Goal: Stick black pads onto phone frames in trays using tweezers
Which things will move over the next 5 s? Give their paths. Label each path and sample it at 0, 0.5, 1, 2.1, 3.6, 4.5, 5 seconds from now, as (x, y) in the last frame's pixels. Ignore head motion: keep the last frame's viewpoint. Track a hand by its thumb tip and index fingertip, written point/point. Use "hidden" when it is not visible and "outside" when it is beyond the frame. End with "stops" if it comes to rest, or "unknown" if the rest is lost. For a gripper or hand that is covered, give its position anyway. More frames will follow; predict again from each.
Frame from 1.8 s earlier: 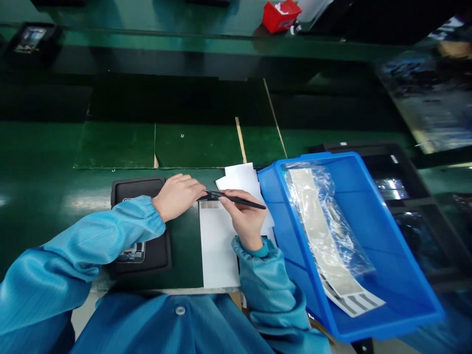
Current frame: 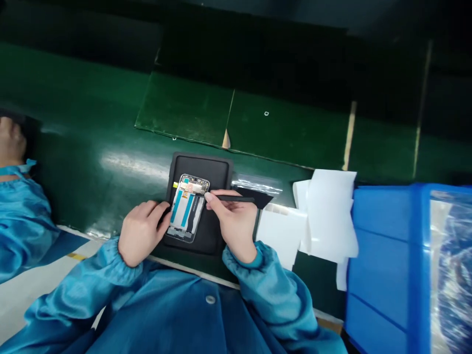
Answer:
black tweezers: (230, 198) (226, 194) (223, 194) (220, 196) (324, 221) (329, 225) (337, 241)
small grey adhesive pad: hidden hidden hidden hidden (283, 210) (286, 212) (279, 221)
left hand: (169, 213)/(168, 206) (175, 223)/(175, 215) (180, 213)/(180, 205) (185, 210)/(188, 195) (273, 218)/(275, 206) (269, 217)/(276, 205) (271, 217)/(272, 223)
right hand: (208, 193)/(211, 194) (203, 190)/(208, 191) (202, 191)/(207, 193) (202, 192)/(205, 192) (304, 214)/(306, 211) (309, 216)/(313, 216) (303, 230)/(311, 227)

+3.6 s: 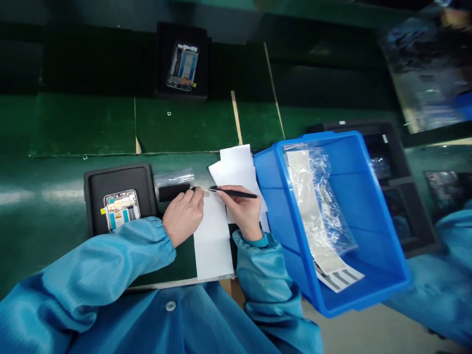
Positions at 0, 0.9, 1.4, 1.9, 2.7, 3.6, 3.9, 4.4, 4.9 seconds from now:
black tweezers: (232, 192) (236, 193) (231, 206) (192, 211) (145, 209) (144, 210) (143, 210) (172, 211) (216, 201)
black tray with phone frame: (122, 206) (122, 206) (122, 206) (122, 206) (122, 206) (122, 206) (122, 206) (122, 206) (31, 236)
small grey adhesive pad: (206, 193) (208, 194) (193, 205) (157, 217) (122, 213) hidden hidden hidden hidden
left hand: (199, 203)/(201, 192) (198, 204)/(202, 190) (185, 205)/(187, 209) (153, 211)/(156, 214) (109, 225)/(111, 216) (110, 225)/(111, 216) (115, 227)/(120, 214) (112, 231)/(122, 220) (13, 220)/outside
right hand: (218, 191)/(221, 188) (222, 192)/(227, 190) (210, 206)/(215, 201) (171, 212)/(177, 208) (125, 212)/(131, 209) (126, 212)/(130, 210) (127, 212)/(131, 209) (154, 209)/(159, 207) (195, 196)/(199, 194)

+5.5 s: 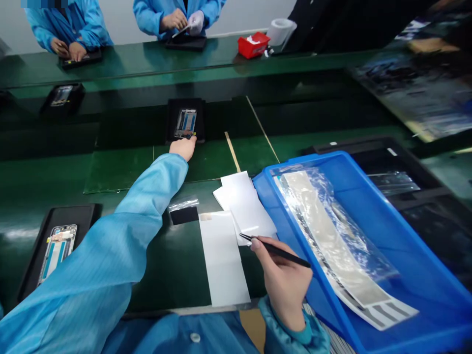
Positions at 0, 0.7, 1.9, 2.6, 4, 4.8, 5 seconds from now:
black tweezers: (276, 251) (257, 231) (229, 219) (226, 220) (161, 216) stops
black tray with phone frame: (186, 121) hidden (146, 232) stops
right hand: (253, 239)/(258, 239) (238, 225)/(241, 224) (213, 216)/(217, 213) (209, 216)/(213, 213) (147, 220)/(152, 220) stops

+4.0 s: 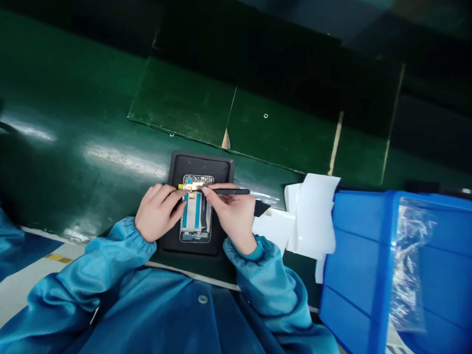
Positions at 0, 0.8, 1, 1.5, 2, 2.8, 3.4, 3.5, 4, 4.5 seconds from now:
black tweezers: (224, 191) (223, 191) (222, 192) (222, 194) (265, 215) (317, 228) (305, 224) stops
left hand: (184, 201)/(185, 194) (183, 201)/(186, 194) (183, 201)/(186, 194) (183, 201)/(187, 192) (182, 205)/(192, 192) (269, 222)/(270, 213) (260, 219)/(263, 206) stops
right hand: (205, 188)/(208, 189) (203, 189)/(207, 189) (203, 189)/(206, 189) (203, 190)/(205, 190) (235, 204)/(242, 201) (296, 220)/(298, 218) (287, 217)/(289, 212) stops

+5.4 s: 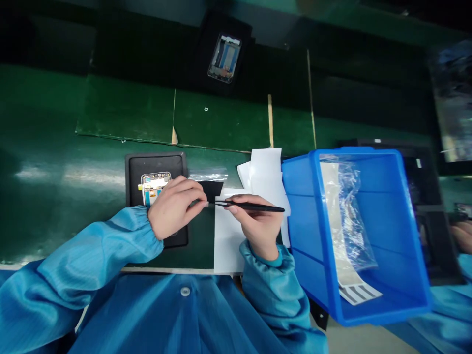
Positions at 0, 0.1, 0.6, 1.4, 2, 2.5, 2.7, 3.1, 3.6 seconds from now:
black tweezers: (249, 206) (237, 205) (210, 197) (181, 194) (182, 194) (181, 194) (181, 195) (190, 197) (201, 203)
small grey adhesive pad: (211, 204) (196, 204) (174, 201) (156, 193) hidden hidden hidden hidden hidden
left hand: (206, 200)/(205, 202) (194, 200)/(194, 202) (153, 192)/(155, 185) (144, 199)/(147, 193) (144, 199)/(147, 192) (144, 199)/(147, 192) (146, 202)/(150, 193) (148, 205)/(158, 194) (144, 207)/(151, 195)
right hand: (226, 205)/(232, 199) (213, 205)/(218, 200) (188, 197)/(194, 195) (163, 193)/(166, 192) (162, 193)/(166, 192) (163, 194)/(167, 192) (162, 194)/(166, 192) (171, 195)/(175, 193) (183, 199)/(187, 197)

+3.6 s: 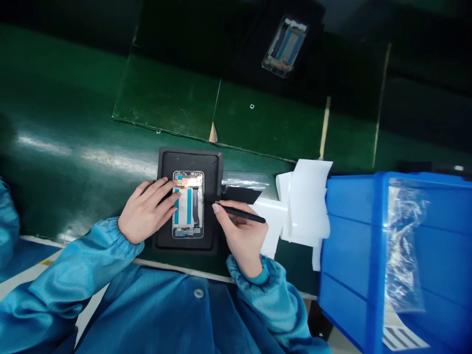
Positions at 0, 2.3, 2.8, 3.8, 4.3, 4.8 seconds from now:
black tweezers: (238, 212) (353, 232) (327, 221) (309, 219) (321, 217) (232, 199)
black tray with phone frame: (285, 44) (164, 123) (179, 201) (179, 201) (179, 201) (189, 207)
left hand: (171, 205)/(179, 193) (159, 50)/(152, 39) (245, 190)/(248, 174) (267, 199)/(265, 192) (227, 188)/(234, 169) (163, 199)/(161, 182)
right hand: (217, 205)/(220, 203) (337, 218)/(326, 214) (310, 210)/(303, 206) (288, 209)/(291, 205) (299, 206)/(300, 203) (208, 196)/(210, 195)

